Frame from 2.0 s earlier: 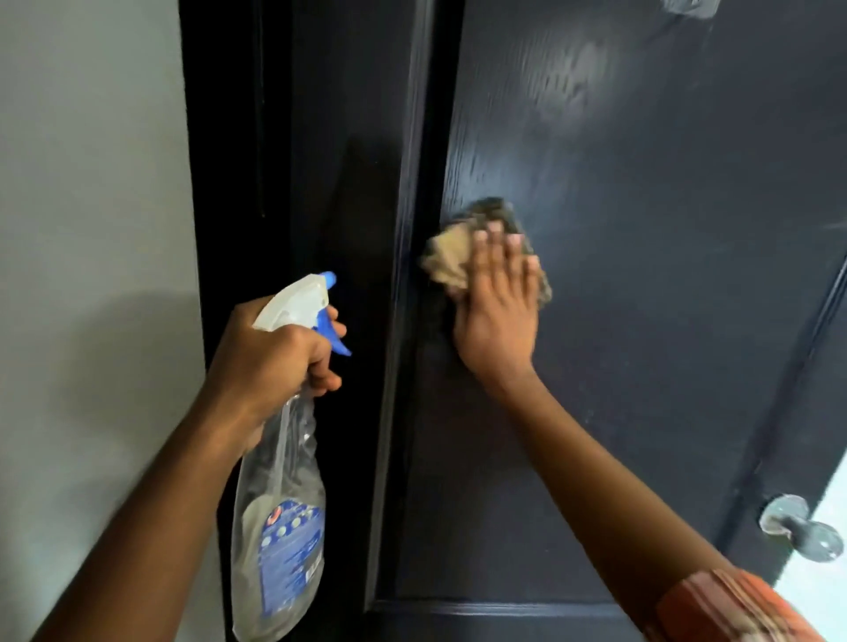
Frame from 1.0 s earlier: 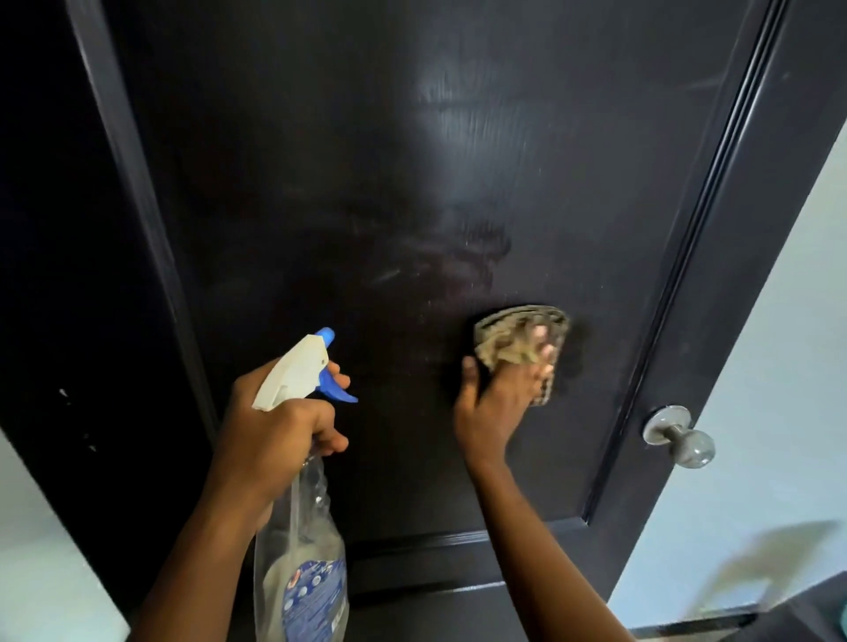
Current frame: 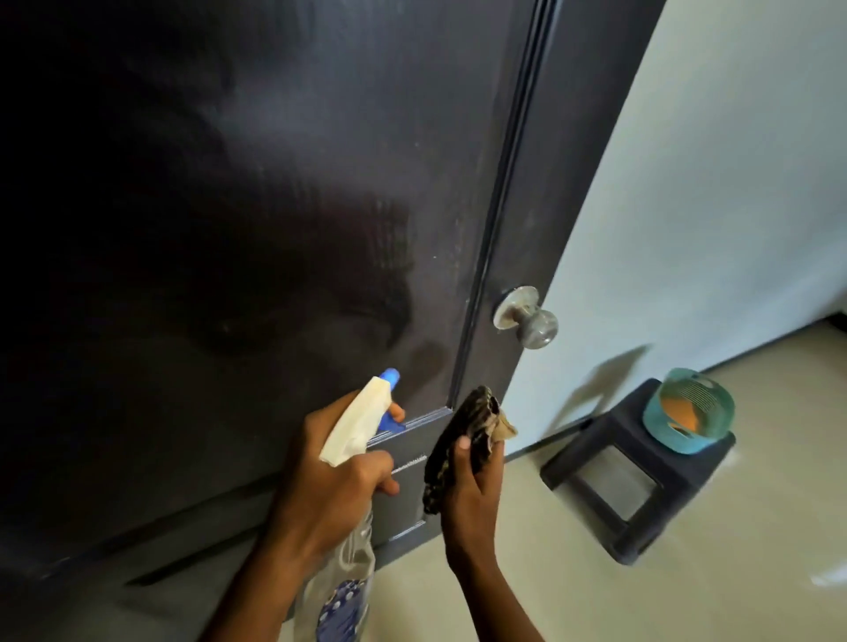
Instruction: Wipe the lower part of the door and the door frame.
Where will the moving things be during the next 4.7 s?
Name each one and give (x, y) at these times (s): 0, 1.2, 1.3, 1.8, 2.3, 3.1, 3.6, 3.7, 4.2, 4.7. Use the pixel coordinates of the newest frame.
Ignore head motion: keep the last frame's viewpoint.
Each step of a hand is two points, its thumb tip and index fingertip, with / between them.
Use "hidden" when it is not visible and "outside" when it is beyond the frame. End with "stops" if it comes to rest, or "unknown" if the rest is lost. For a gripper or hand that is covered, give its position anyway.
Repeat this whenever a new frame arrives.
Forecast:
clear spray bottle with white and blue trigger: (347, 523) (531, 441) (526, 441) (506, 448) (466, 461) (480, 433) (521, 450) (532, 451) (528, 445) (583, 441)
beige and black checkered cloth: (466, 443) (535, 326) (525, 327) (515, 318) (534, 341) (522, 331) (575, 412) (588, 397) (531, 280) (517, 291)
left hand: (394, 467)/(409, 421) (527, 386)/(531, 353) (521, 383)/(519, 356) (507, 388)/(502, 363) (475, 406)/(466, 373) (491, 379)/(484, 348) (523, 394)/(514, 368) (529, 389)/(520, 367) (511, 388)/(517, 360) (542, 383)/(538, 369)
right hand: (461, 431)/(478, 410) (542, 357)/(535, 319) (524, 360)/(515, 321) (516, 339)/(519, 303) (569, 325)/(547, 320) (522, 337)/(519, 312) (586, 395)/(557, 386) (597, 386)/(575, 373) (558, 278)/(525, 280) (541, 312)/(520, 291)

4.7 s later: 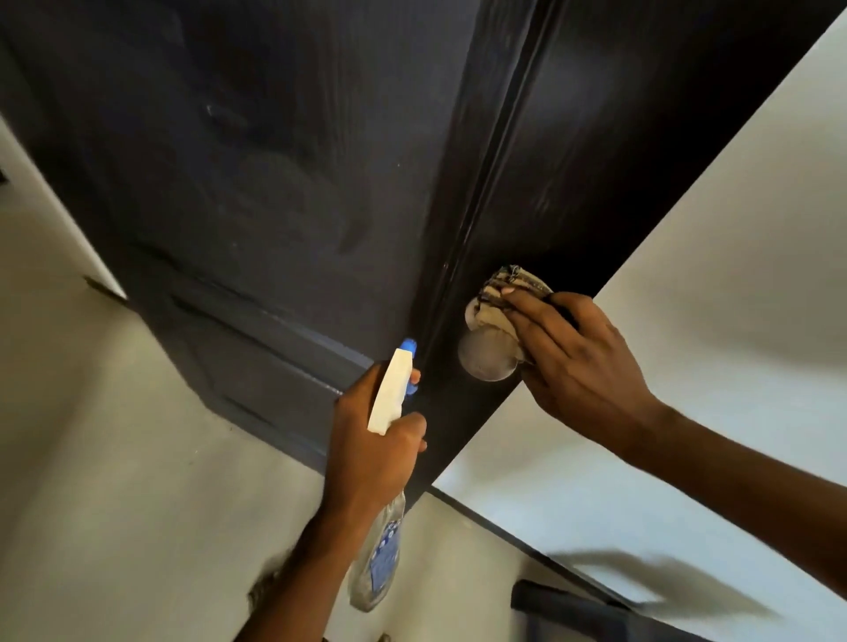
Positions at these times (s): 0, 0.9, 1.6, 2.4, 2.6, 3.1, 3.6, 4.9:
clear spray bottle with white and blue trigger: (384, 483) (379, 511) (364, 497) (359, 503) (356, 499) (338, 467) (250, 450) (303, 470)
beige and black checkered cloth: (510, 304) (500, 335) (544, 356) (551, 404) (540, 326) (440, 327) (411, 369) (417, 332)
left hand: (425, 402)/(413, 372) (417, 411)/(393, 383) (409, 408)/(388, 382) (410, 416)/(385, 383) (408, 409)/(388, 380) (388, 389)/(371, 365) (306, 378)/(301, 348) (369, 400)/(361, 364)
right hand: (521, 352)/(511, 306) (509, 358)/(501, 313) (549, 358)/(544, 317) (566, 417)/(553, 385) (555, 348)/(552, 312) (437, 327)/(437, 299) (425, 369)/(402, 333) (419, 332)/(408, 295)

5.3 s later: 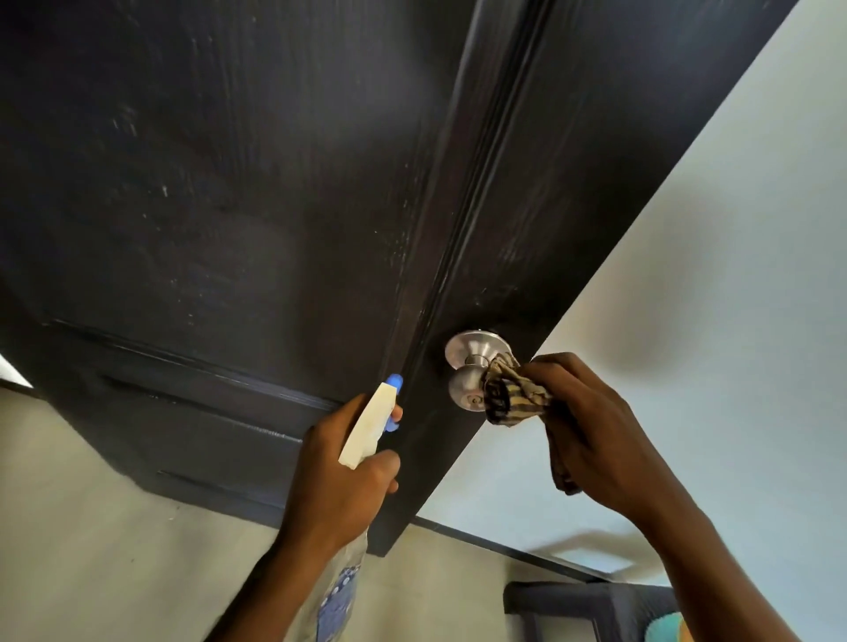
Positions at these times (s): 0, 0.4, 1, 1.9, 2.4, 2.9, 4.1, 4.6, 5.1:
clear spray bottle with white and blue trigger: (348, 523) (360, 539) (372, 545) (376, 535) (379, 524) (396, 538) (406, 580) (276, 482) (171, 425)
beige and black checkered cloth: (517, 396) (464, 361) (509, 373) (450, 351) (529, 358) (488, 464) (515, 395) (415, 395) (430, 347)
left hand: (402, 448)/(399, 415) (409, 451)/(392, 426) (416, 460)/(406, 433) (413, 446)/(401, 414) (419, 441)/(414, 409) (428, 455)/(424, 429) (425, 496)/(436, 483) (329, 452)/(364, 422) (229, 412)/(276, 394)
right hand: (532, 402)/(511, 375) (474, 380)/(468, 350) (519, 387)/(514, 358) (457, 349)/(453, 325) (547, 375)/(522, 336) (492, 457)/(479, 447) (512, 421)/(521, 385) (428, 393)/(438, 375) (394, 372)/(434, 346)

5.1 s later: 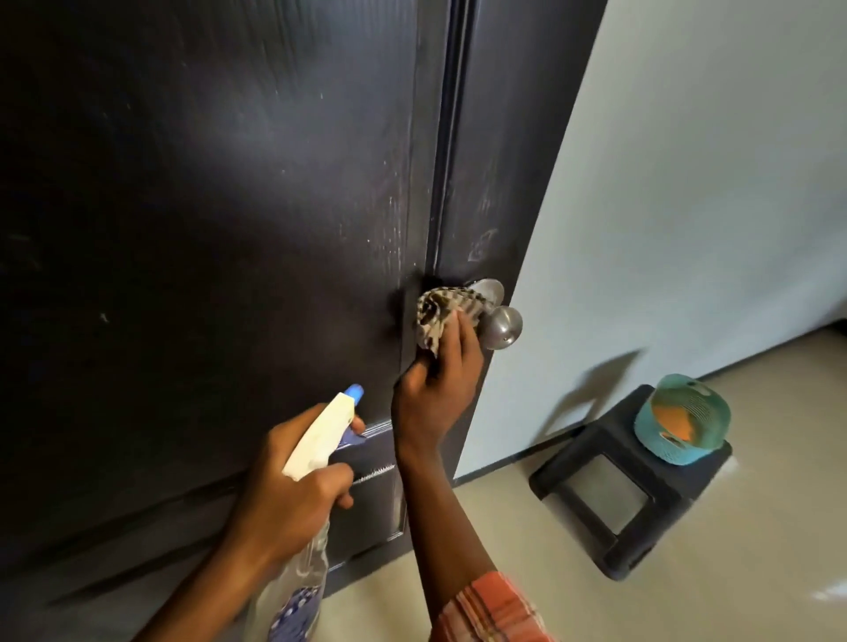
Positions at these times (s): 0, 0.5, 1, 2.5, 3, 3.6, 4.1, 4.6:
clear spray bottle with white and blue trigger: (302, 532) (270, 524) (314, 472) (414, 421) (476, 435) (484, 439) (441, 470) (432, 453)
beige and black checkered cloth: (447, 318) (441, 332) (461, 355) (521, 288) (580, 272) (558, 294) (480, 342) (506, 311)
left hand: (345, 481)/(371, 436) (322, 476)/(345, 438) (364, 427)/(386, 397) (443, 372)/(454, 347) (499, 388)/(504, 356) (489, 383)/(500, 349) (446, 406)/(431, 372) (445, 399)/(452, 364)
right hand: (429, 357)/(452, 315) (422, 377)/(444, 319) (445, 395)/(450, 358) (509, 299)/(502, 282) (588, 285)/(583, 251) (561, 296)/(545, 273) (480, 328)/(481, 343) (508, 308)/(480, 304)

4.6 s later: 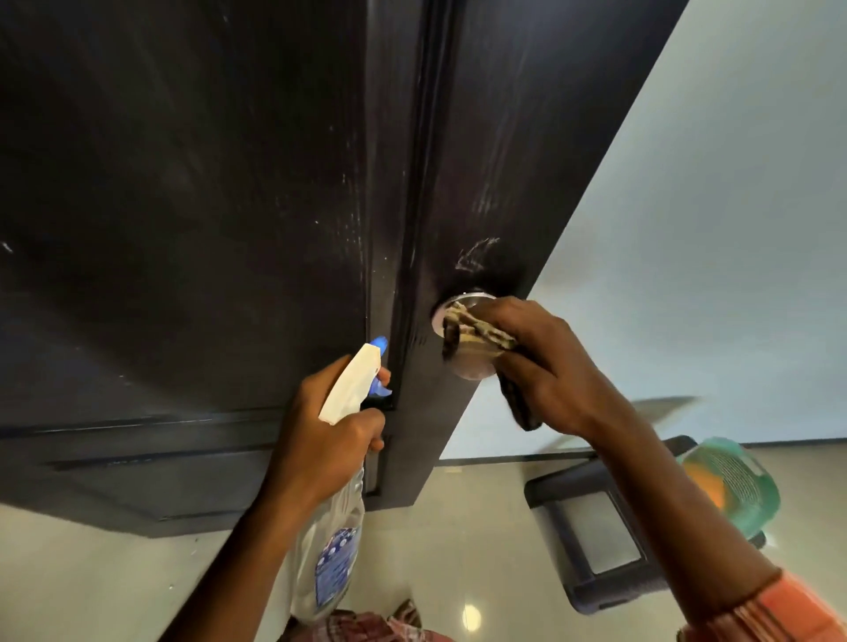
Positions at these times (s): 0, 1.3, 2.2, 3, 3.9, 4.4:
clear spray bottle with white and blue trigger: (339, 479) (223, 463) (209, 436) (235, 405) (303, 425) (330, 450)
beige and black checkered cloth: (482, 342) (357, 383) (379, 410) (430, 388) (528, 382) (468, 330)
left hand: (380, 421)/(400, 385) (320, 407)/(326, 384) (270, 423)/(309, 394) (278, 402)/(320, 387) (353, 409)/(384, 393) (380, 419)/(403, 375)
right hand: (483, 341)/(457, 323) (389, 358)/(382, 347) (381, 432)/(401, 376) (421, 404)/(439, 374) (533, 399)/(540, 358) (486, 325)/(458, 305)

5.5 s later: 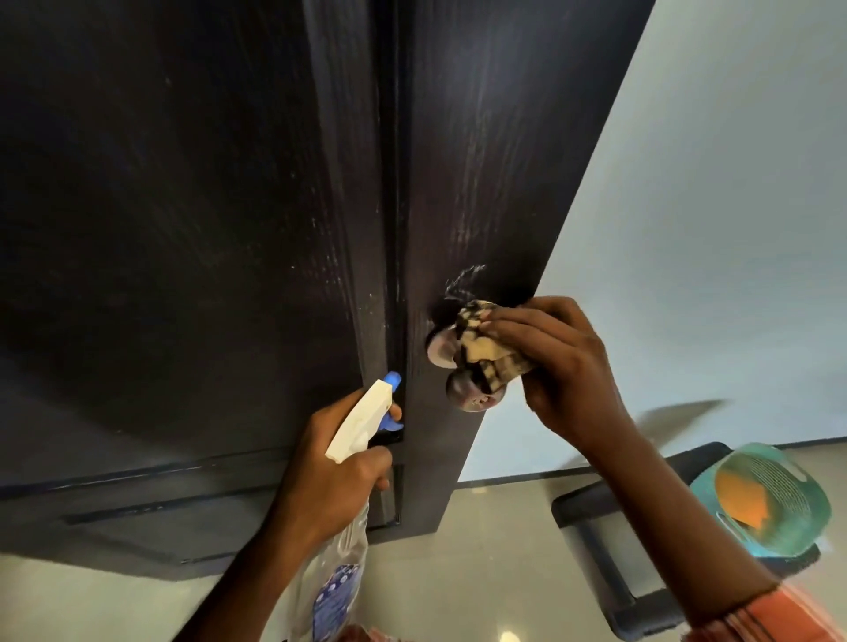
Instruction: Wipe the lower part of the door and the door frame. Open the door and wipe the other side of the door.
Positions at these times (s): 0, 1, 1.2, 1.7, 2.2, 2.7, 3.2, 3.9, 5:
clear spray bottle with white and blue trigger: (343, 516) (347, 572) (342, 589) (314, 562) (314, 557) (427, 622) outside hidden hidden
beige and black checkered cloth: (488, 345) (527, 422) (478, 360) (548, 378) (521, 392) (524, 387) (566, 555) outside hidden
dark wooden door with silver knob: (218, 291) (218, 291) (218, 291) (218, 291) (223, 301) (206, 325) (204, 413) outside hidden
left hand: (390, 460)/(409, 423) (399, 501)/(414, 472) (398, 516)/(414, 476) (366, 498)/(387, 451) (369, 484)/(382, 445) (438, 528)/(443, 504) outside unknown
right hand: (498, 347)/(488, 318) (530, 410)/(531, 387) (483, 365)/(460, 363) (550, 367)/(539, 348) (537, 368)/(517, 368) (529, 366)/(516, 364) (567, 519)/(571, 532) outside unknown

